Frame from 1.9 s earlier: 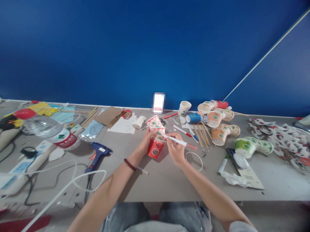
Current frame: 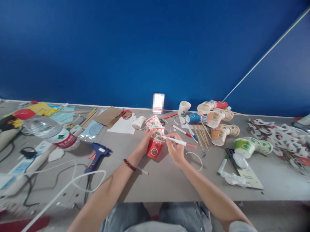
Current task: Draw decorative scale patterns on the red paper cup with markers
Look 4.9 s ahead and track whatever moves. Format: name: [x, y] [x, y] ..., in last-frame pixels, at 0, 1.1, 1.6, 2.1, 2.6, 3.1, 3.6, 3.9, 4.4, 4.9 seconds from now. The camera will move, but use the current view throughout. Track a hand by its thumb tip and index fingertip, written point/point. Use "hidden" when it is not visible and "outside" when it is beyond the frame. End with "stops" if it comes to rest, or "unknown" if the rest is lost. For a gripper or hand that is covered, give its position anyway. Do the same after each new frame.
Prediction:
left hand: [157, 130]/[156, 127] [157, 129]/[160, 130] stops

